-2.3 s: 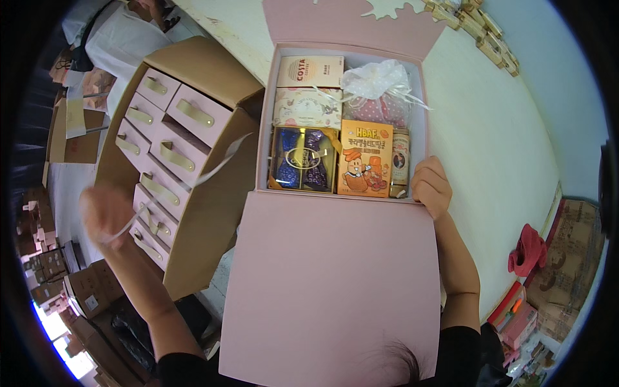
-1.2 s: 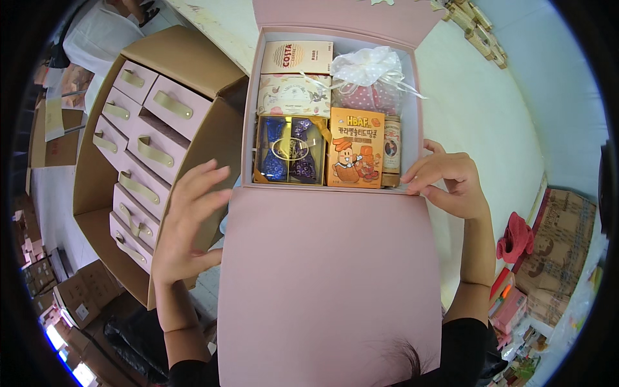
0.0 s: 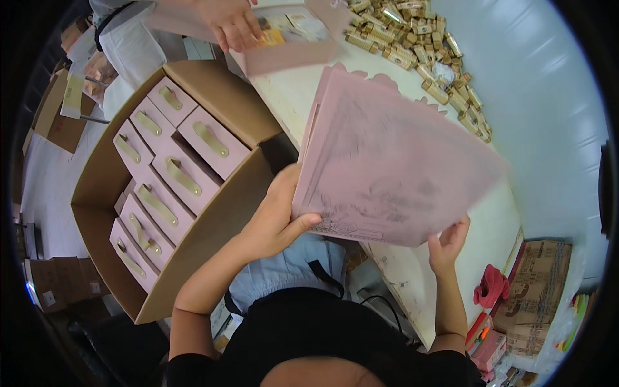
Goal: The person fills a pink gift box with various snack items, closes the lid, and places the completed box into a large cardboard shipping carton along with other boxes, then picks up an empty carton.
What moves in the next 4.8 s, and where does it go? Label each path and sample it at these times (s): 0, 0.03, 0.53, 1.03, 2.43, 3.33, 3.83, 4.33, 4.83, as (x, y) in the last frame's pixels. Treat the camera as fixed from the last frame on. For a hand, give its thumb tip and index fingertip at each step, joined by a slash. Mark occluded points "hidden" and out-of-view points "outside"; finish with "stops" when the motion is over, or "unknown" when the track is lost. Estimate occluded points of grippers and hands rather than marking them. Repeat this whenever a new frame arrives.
pink gift box with gold handle: (387, 164) (383, 162) (360, 171) (357, 178) (358, 170) (371, 194) (360, 164) (351, 172) (284, 167)
left hand: (318, 217)/(308, 165) (317, 211)/(307, 159) (308, 195)/(302, 145) (313, 173)/(302, 150) (265, 218)/(253, 172) (302, 283)/(323, 261) (305, 172)/(295, 125) (309, 166)/(299, 147) (244, 202)/(210, 143)
right hand: (425, 237)/(449, 204) (422, 227)/(447, 195) (444, 125)/(434, 115) (422, 163)/(417, 158) (414, 150)/(420, 150) (407, 151)/(388, 124) (427, 119)/(426, 104) (418, 166)/(419, 165) (355, 61)/(349, 57)

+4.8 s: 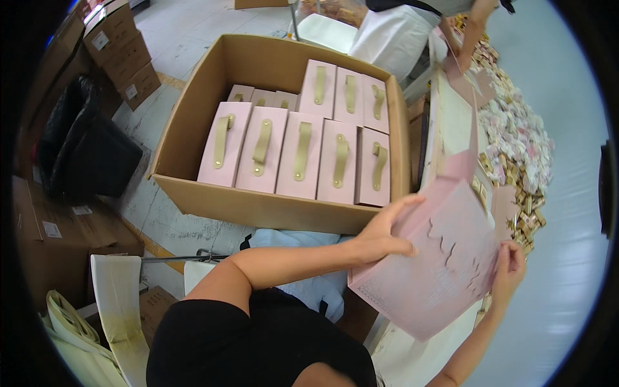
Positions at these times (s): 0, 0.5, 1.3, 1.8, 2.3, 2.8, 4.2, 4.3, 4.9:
pink gift box with gold handle: (430, 256) (300, 74) (267, 49) (282, 75) (291, 86) (290, 75) (334, 110) stops
pink gift box with gold handle: (469, 169) (469, 169) (469, 169) (469, 169) (469, 169) (469, 169) (419, 300) stops
left hand: (410, 254)/(421, 198) (322, 133)/(280, 62) (214, 115)/(218, 99) (236, 130)/(236, 139) (238, 144)/(240, 140) (221, 126)/(222, 136) (422, 272)/(427, 273) (428, 268)/(428, 268) (370, 221)/(374, 225)
right hand: (501, 250)/(500, 243) outside (291, 25)/(304, 10) (277, 72)/(297, 44) (283, 89)/(305, 67) (291, 100)/(314, 78) (398, 341)/(405, 344) stops

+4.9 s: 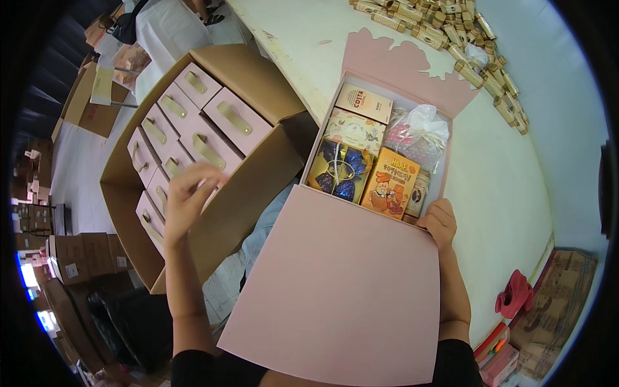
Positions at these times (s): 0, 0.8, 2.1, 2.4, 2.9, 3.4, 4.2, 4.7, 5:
left hand: (219, 183)/(226, 181) (341, 136)/(337, 135) (230, 239)/(240, 222) (235, 234)/(246, 218) (235, 236)/(245, 221) (236, 222)/(238, 172) (241, 230)/(251, 207) (268, 236)/(280, 212) (269, 239)/(267, 186)
right hand: (411, 228)/(421, 223) (411, 232)/(420, 225) (346, 139)/(352, 135) (353, 136)/(353, 130) (360, 123)/(360, 119) (282, 147)/(257, 134) (359, 137)/(357, 134) (271, 171)/(231, 163) (431, 105)/(424, 72)

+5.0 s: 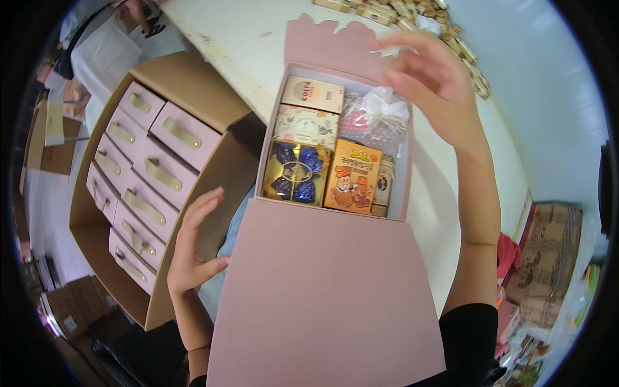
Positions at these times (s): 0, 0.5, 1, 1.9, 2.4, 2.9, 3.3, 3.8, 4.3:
pink gift box with gold handle: (334, 160) (344, 166) (341, 168) (338, 168) (341, 167) (334, 165) (343, 140) (336, 138) (319, 123)
left hand: (238, 258)/(224, 204) (268, 232)/(280, 222) (272, 242)/(277, 226) (273, 239)/(277, 224) (276, 234)/(280, 221) (276, 225)/(278, 208) (293, 140)/(269, 93) (287, 129)/(272, 118) (250, 177)/(229, 119)
right hand: (386, 89)/(375, 53) (431, 208)/(424, 196) (393, 170)/(386, 165) (424, 169)/(429, 168) (417, 309)/(413, 308) (425, 157)/(420, 148) (465, 119)/(466, 106) (418, 114)/(399, 118) (313, 8)/(314, 15)

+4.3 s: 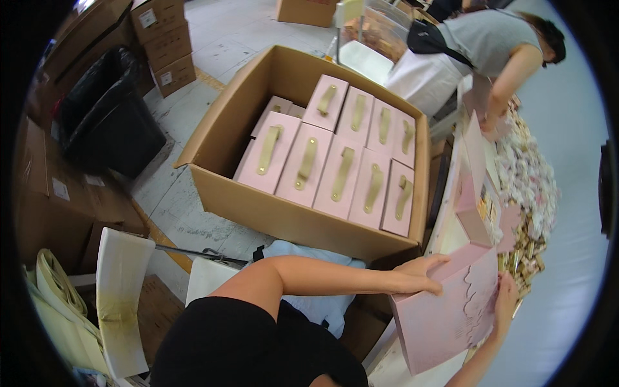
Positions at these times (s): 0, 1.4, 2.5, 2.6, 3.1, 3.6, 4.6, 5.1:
pink gift box with gold handle: (447, 305) (234, 117) (235, 136) stops
pink gift box with gold handle: (484, 198) (484, 198) (484, 198) (484, 198) (481, 225) (431, 308) (432, 332) (432, 331)
left hand: (436, 294)/(446, 259) (207, 161)/(197, 134) (198, 167)/(207, 159) (191, 167)/(199, 158) (240, 153)/(247, 137) (394, 274)/(429, 257) (402, 317)/(415, 318) (401, 315)/(414, 317)
right hand: (503, 278)/(497, 275) (241, 125)/(228, 91) (265, 168)/(258, 138) (367, 168)/(372, 148) (460, 228)/(471, 231) (415, 348)/(421, 356) (447, 300)/(456, 290) (482, 369)/(471, 371)

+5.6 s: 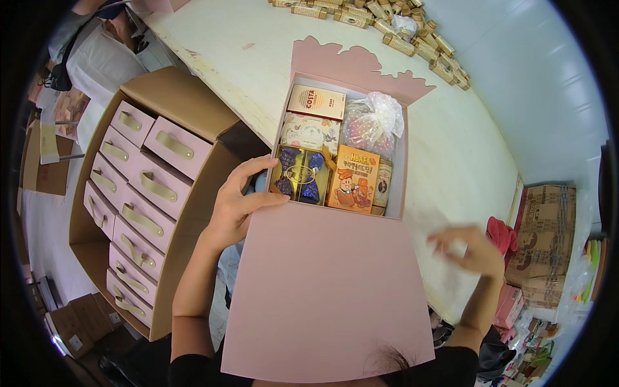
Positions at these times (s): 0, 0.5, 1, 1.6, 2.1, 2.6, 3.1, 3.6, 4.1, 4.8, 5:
pink gift box with gold handle: (337, 164) (368, 128) (334, 135) (333, 155) (223, 216) (72, 323) (68, 322) (71, 265) (81, 248) (83, 256) (90, 241)
left hand: (278, 212)/(285, 199) (282, 151)/(284, 128) (278, 141)/(287, 112) (308, 132)/(282, 122) (257, 223)/(235, 188) (133, 285)/(91, 289) (108, 281)/(89, 289) (126, 275)/(113, 276) stops
right hand: (444, 254)/(431, 242) (422, 129)/(416, 114) (403, 131)/(401, 119) (413, 131)/(405, 121) (288, 63)/(284, 57) (28, 199)/(46, 175) unknown

